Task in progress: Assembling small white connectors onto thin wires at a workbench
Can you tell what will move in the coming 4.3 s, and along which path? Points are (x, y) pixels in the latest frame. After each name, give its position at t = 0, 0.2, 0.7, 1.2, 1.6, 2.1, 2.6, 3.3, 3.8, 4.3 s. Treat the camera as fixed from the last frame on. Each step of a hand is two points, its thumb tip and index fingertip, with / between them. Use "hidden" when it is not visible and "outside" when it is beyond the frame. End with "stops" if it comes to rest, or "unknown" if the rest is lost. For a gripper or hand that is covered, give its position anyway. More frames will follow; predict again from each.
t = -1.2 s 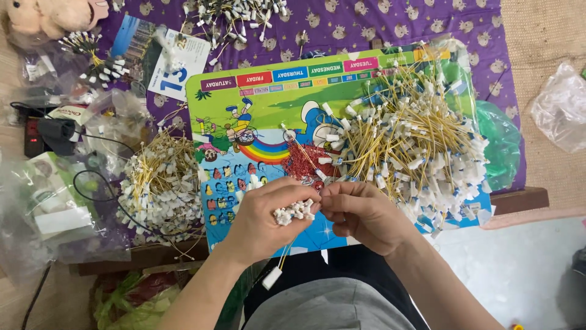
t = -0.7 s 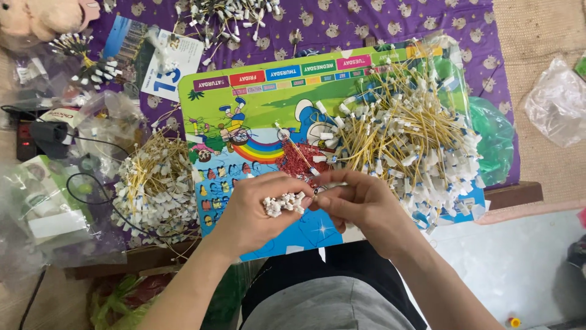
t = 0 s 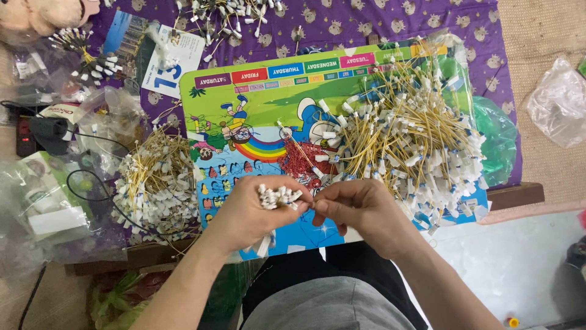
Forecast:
bundle of yellow wires with white connectors: (278, 197) (278, 193) (225, 165) (276, 125) (289, 118) (264, 157) (274, 174) (284, 188) (283, 175) (277, 166)
single yellow wire with white connectors: (303, 154) (303, 154) (295, 144) (331, 122) (323, 153) (303, 174) (312, 180) (308, 176) (304, 178) (301, 176)
single yellow wire with white connectors: (304, 207) (294, 201) hidden hidden hidden hidden hidden hidden hidden hidden
left hand: (304, 215)/(309, 202) (304, 216)/(296, 194) (246, 155)/(248, 170) (289, 132)/(285, 129) (292, 128)/(287, 128) (291, 154)/(296, 152) (301, 172)/(307, 164) (292, 181)/(308, 169) (314, 193)/(307, 180) (301, 179)/(298, 171)
right hand: (314, 207)/(310, 206) (300, 203)/(295, 202) (273, 121)/(278, 118) (340, 115)/(332, 117) (340, 142)/(332, 144) (295, 164)/(293, 165) (313, 171)/(305, 172) (307, 171)/(301, 176) (308, 181)/(301, 182) (304, 174)/(295, 175)

